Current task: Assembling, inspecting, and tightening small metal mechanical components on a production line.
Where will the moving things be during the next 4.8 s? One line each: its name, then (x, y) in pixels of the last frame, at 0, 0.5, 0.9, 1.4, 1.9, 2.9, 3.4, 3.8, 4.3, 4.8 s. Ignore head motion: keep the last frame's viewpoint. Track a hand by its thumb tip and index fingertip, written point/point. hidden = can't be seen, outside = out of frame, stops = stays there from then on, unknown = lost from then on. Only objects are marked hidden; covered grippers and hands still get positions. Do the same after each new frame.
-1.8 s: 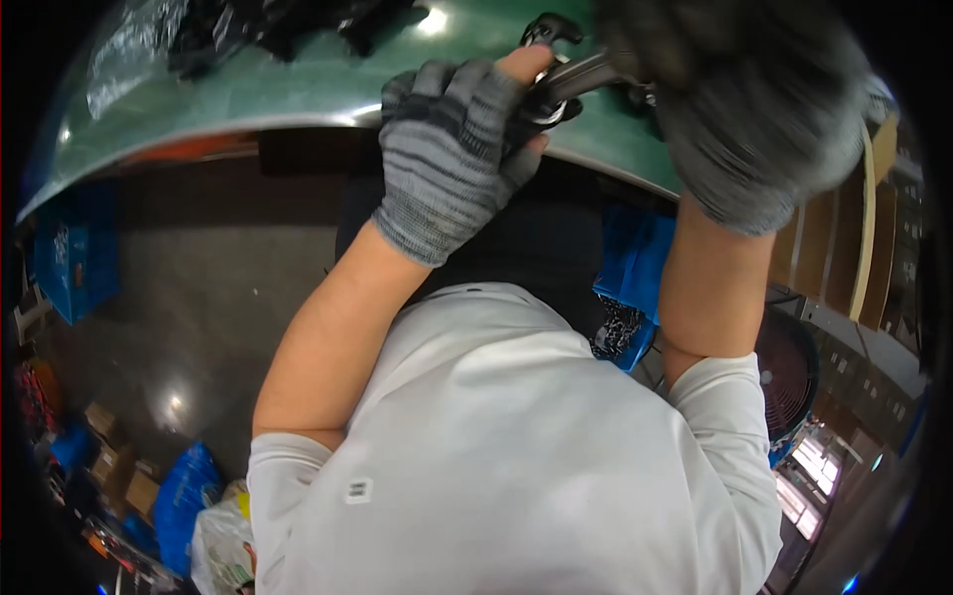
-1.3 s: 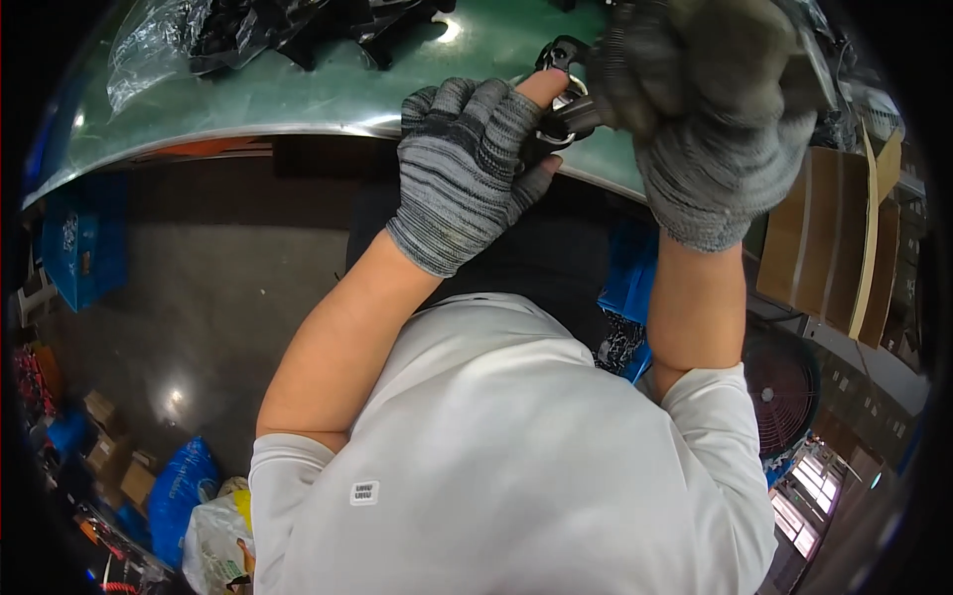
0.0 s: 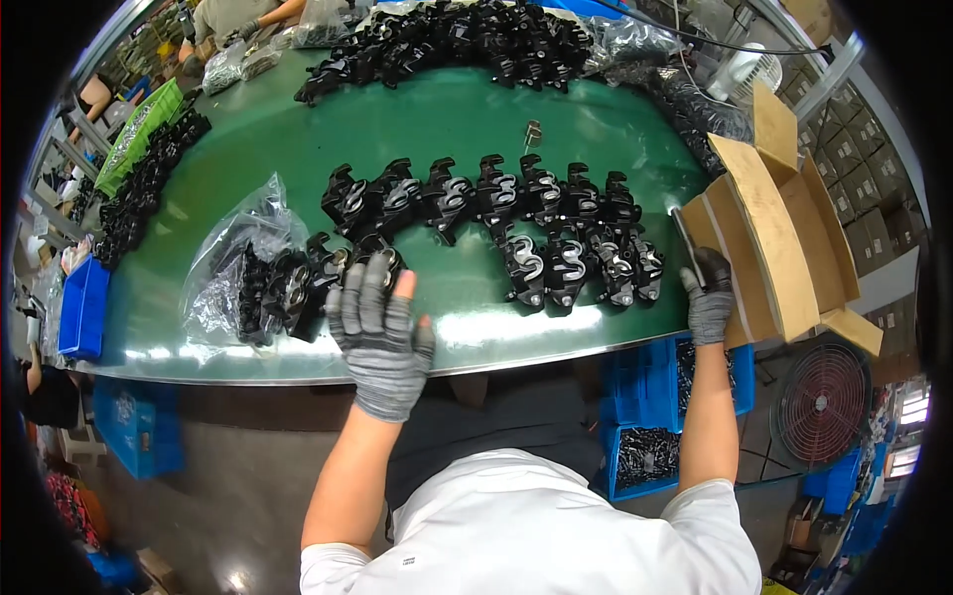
black brake caliper: (524, 268) (524, 268) (495, 280) (434, 316) (431, 314) (430, 324) (432, 320) (433, 322) (419, 338) (431, 321)
steel rod tool: (686, 247) hidden hidden hidden (639, 253) stops
small metal piston: (535, 128) (535, 128) (528, 122) (515, 182) (490, 286) (435, 310) stops
small metal piston: (530, 140) (530, 140) (526, 135) (509, 187) (480, 272) (473, 282) (468, 287) (435, 325) (432, 340) (430, 327)
left hand: (425, 311)/(408, 273) (535, 295)/(520, 240) (503, 304)/(490, 254) (459, 352)/(425, 297) (449, 348)/(418, 297) (449, 342)/(417, 293) (450, 347)/(419, 298) (451, 347)/(419, 300) (443, 347)/(410, 300) (446, 350)/(408, 308)
right hand: (690, 266)/(702, 252) (586, 144)/(587, 128) (537, 135)/(529, 122) (537, 177)/(526, 157) (520, 291)/(500, 269) (456, 305)/(441, 290) (495, 269)/(492, 253) (471, 321)/(457, 308) (451, 334)/(431, 319) (656, 238)/(662, 219)

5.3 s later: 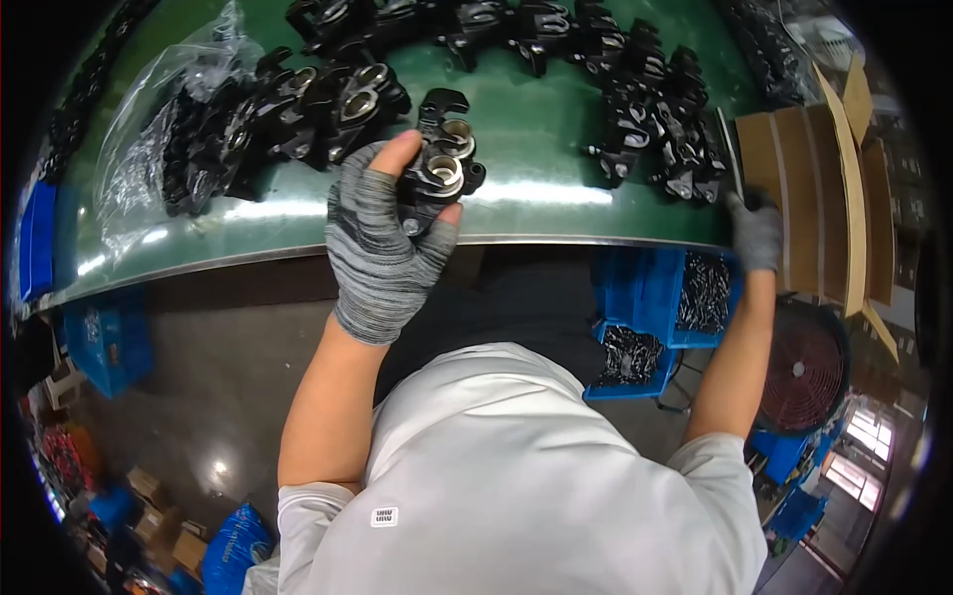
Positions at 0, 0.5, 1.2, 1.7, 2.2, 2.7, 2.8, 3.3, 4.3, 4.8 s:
black brake caliper: (442, 159) (438, 158) (440, 160) (442, 170) (452, 169) (456, 171) (449, 171) (458, 166) (435, 96) (435, 96)
black brake caliper: (624, 137) (624, 137) (624, 137) hidden hidden hidden hidden hidden (638, 139) (547, 138)
steel rod tool: (731, 156) (741, 230) (479, 113) (459, 119) (462, 126) (436, 164) (416, 181) (418, 169) (758, 195) (746, 201)
small metal piston: (454, 138) (450, 136) (455, 135) hidden hidden hidden hidden hidden (455, 83) (455, 83)
small metal piston: (441, 171) (439, 170) (440, 168) (448, 178) (455, 180) hidden hidden hidden (424, 107) (424, 107)
left hand: (450, 207)/(417, 135) (446, 205)/(414, 125) (454, 202)/(424, 126) (461, 198)/(433, 122) (461, 208)/(431, 132) (465, 205)/(436, 129) (458, 195)/(427, 121) (467, 215)/(432, 136) (629, 163)/(632, 111) (533, 174)/(524, 120)
right hand: (731, 193)/(745, 193) (773, 185)/(778, 167) outside outside outside (371, 41)/outside (450, 52)/outside (393, 102)/outside (718, 195)/(735, 182) (715, 227)/(729, 199)

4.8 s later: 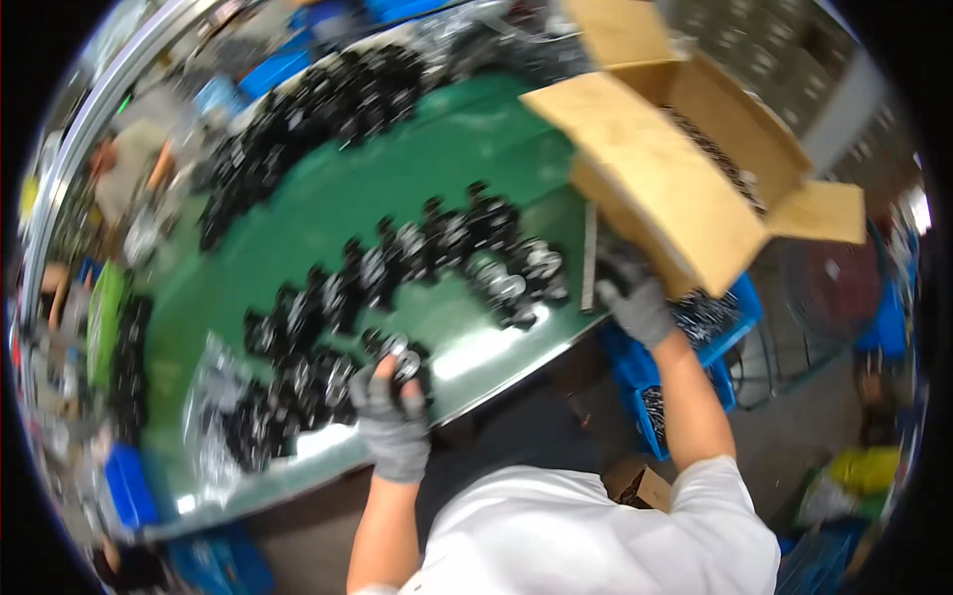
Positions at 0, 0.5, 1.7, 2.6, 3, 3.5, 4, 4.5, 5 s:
handful of metal pistons: hidden hidden hidden hidden hidden hidden hidden (704, 141) (654, 84)
left hand: (419, 380)/(389, 356) (441, 387)/(389, 355) (422, 390)/(370, 363) (426, 388)/(376, 367) (412, 394)/(365, 370) (417, 391)/(373, 365) (418, 388)/(375, 362) (424, 387)/(379, 362) (433, 380)/(389, 352)

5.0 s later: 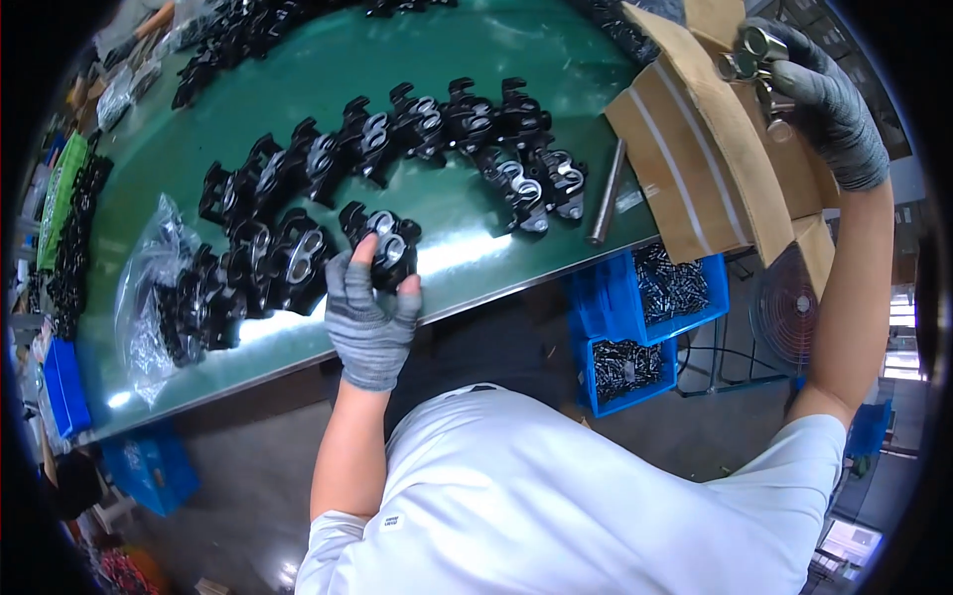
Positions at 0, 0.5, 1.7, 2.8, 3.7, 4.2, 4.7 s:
black brake caliper: (384, 244) (373, 261) (374, 267) (379, 279) (375, 276) (376, 271) (373, 268)
handful of metal pistons: (756, 67) (428, 183) (425, 194) (425, 194) (425, 194) (425, 194) hidden
small metal piston: hidden hidden (421, 218) (431, 243) (440, 236) (445, 232) (387, 246)
left hand: (417, 277)/(375, 234) (408, 291)/(366, 250) (394, 302)/(365, 253) (394, 301)/(350, 248) (390, 301)/(356, 248) stops
right hand: (779, 70)/(750, 30) (444, 207)/(426, 176) (439, 226)/(430, 207) (425, 237)/(432, 209) (410, 231)/(419, 217) (456, 230)/(449, 216) (401, 245)/(391, 235)

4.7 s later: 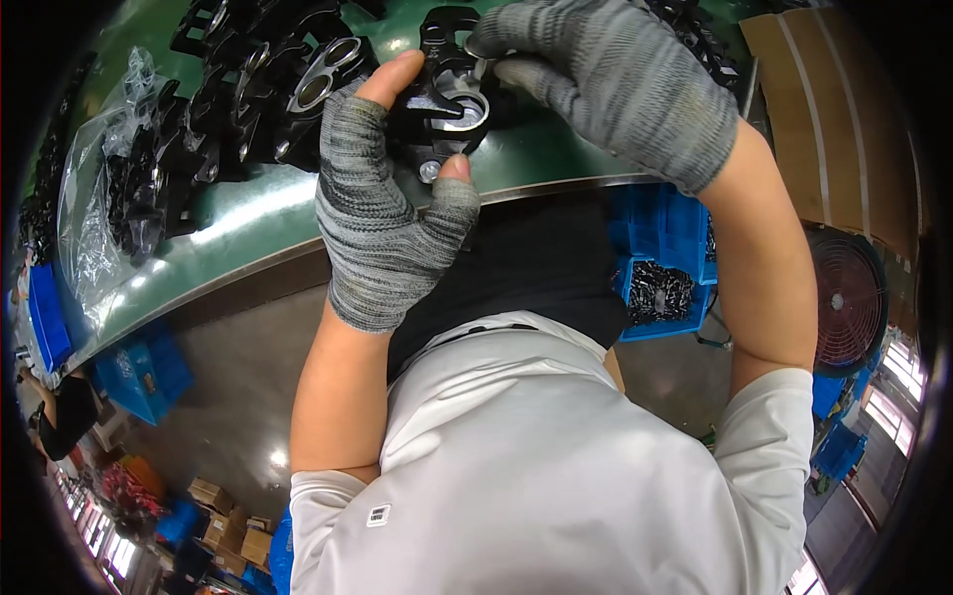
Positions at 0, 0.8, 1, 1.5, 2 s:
black brake caliper: (450, 97) (450, 108) (456, 106) (442, 130) (442, 124)
left hand: (456, 165)/(413, 60) (461, 160)/(438, 62) (461, 158)/(437, 60) (476, 153)/(427, 49) (478, 152)/(425, 48)
right hand: (509, 67)/(488, 53) (498, 78)/(485, 47) (486, 73)/(494, 30) (486, 75)/(487, 13) (471, 75)/outside

